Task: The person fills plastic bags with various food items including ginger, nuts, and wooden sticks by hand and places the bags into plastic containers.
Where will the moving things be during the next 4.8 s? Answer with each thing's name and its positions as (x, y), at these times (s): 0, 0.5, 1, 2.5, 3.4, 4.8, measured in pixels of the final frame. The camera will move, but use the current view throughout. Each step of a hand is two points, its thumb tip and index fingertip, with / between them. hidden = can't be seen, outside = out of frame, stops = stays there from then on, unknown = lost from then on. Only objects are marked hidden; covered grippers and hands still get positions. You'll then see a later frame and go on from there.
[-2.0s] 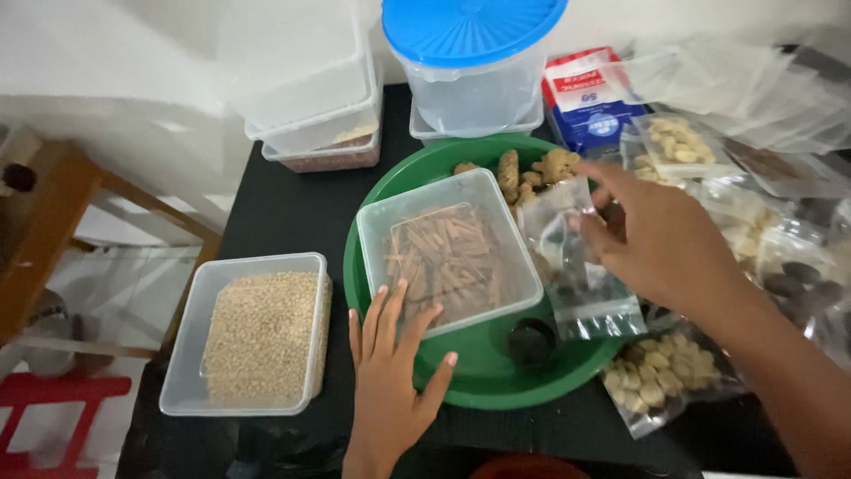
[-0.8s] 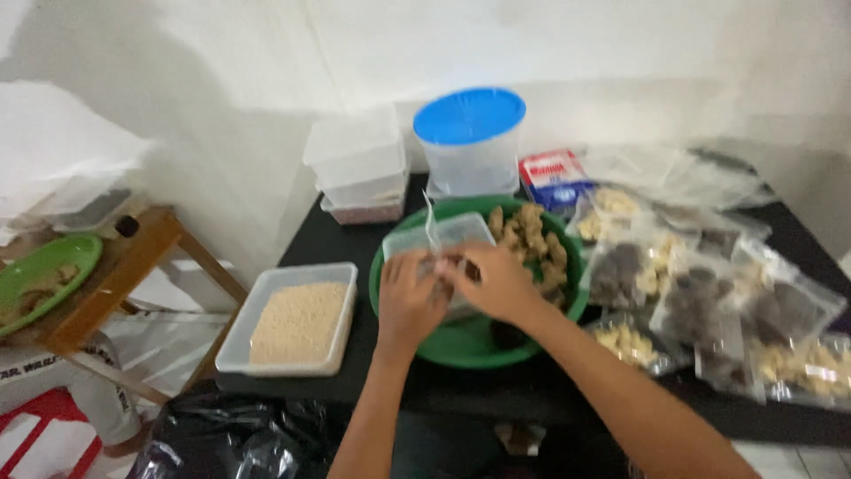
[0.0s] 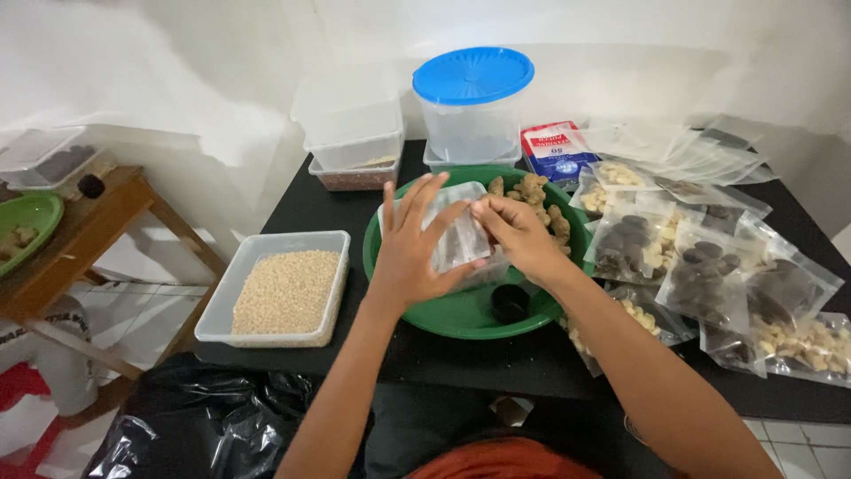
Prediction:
clear empty zip pouch: (452, 237) (434, 203) (425, 200) (433, 221) (437, 227) (442, 233)
clear container of cinnamon sticks: (455, 255) (455, 255) (449, 259) (438, 261) stops
clear square container lid: (452, 239) (452, 239) (448, 246) (437, 248) stops
left hand: (489, 264)/(472, 201) (465, 201)/(444, 148) (472, 224)/(456, 172) (467, 233)/(456, 184) (468, 243)/(463, 195) (470, 253)/(468, 197)
right hand: (477, 204)/(479, 231) (474, 225)/(470, 227) (475, 216)/(478, 208) (466, 232)/(457, 216) (463, 225)/(455, 220) (444, 245)/(451, 239)

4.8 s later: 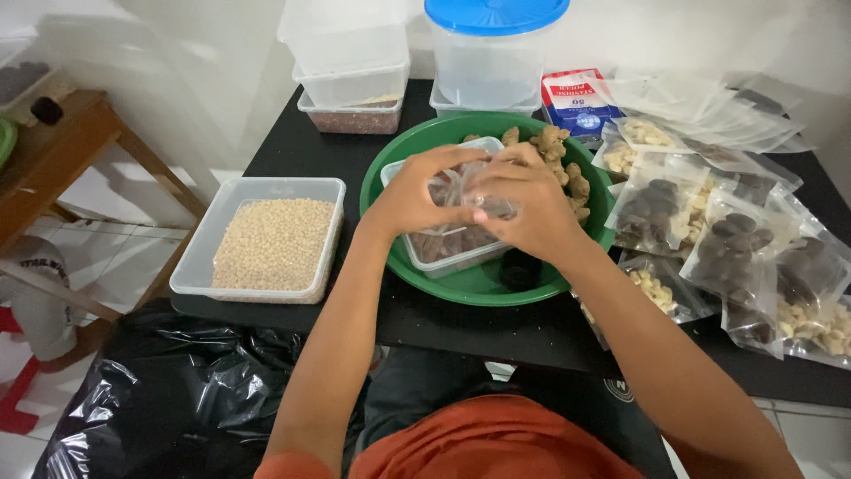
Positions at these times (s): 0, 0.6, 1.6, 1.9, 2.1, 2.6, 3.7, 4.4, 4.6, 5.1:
clear empty zip pouch: (460, 190) (457, 186) (443, 167) (445, 165) (443, 172) (450, 174) (432, 152) (391, 153) stops
clear container of cinnamon sticks: (449, 226) (449, 226) (465, 213) (468, 223) (467, 226) (475, 229) (472, 224) stops
clear square container lid: (449, 213) (449, 213) (466, 205) (469, 214) (468, 216) (476, 220) (472, 214) stops
left hand: (491, 216)/(493, 150) (483, 228)/(490, 153) (470, 194)/(440, 132) (473, 190)/(442, 136) (472, 196)/(440, 139) (479, 200)/(444, 141) (460, 170)/(416, 118) (413, 137)/(377, 130) (408, 140)/(381, 131) (404, 137)/(383, 131)
right hand: (463, 205)/(471, 199) (471, 210)/(492, 217) (503, 187)/(514, 178) (502, 206)/(509, 184) (503, 210)/(511, 189) (515, 192)/(528, 174) (507, 194)/(510, 174) (393, 187)/(403, 167) (382, 189)/(400, 166) (389, 173)/(392, 154)

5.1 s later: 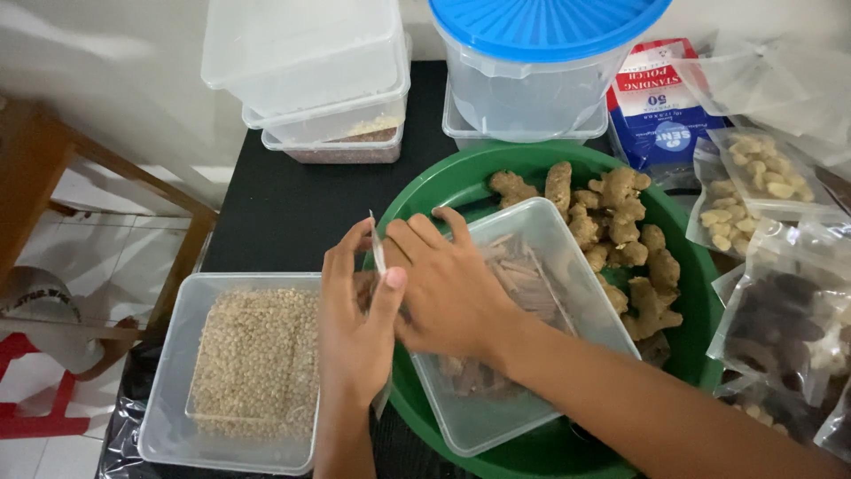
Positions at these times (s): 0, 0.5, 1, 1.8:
left hand: (398, 265)/(370, 222) (380, 259)/(369, 224) (357, 249)/(366, 220) (370, 250)/(396, 224)
right hand: (383, 296)/(384, 260) (389, 309)/(387, 262) (384, 311)/(381, 262) (366, 261)/(400, 253)

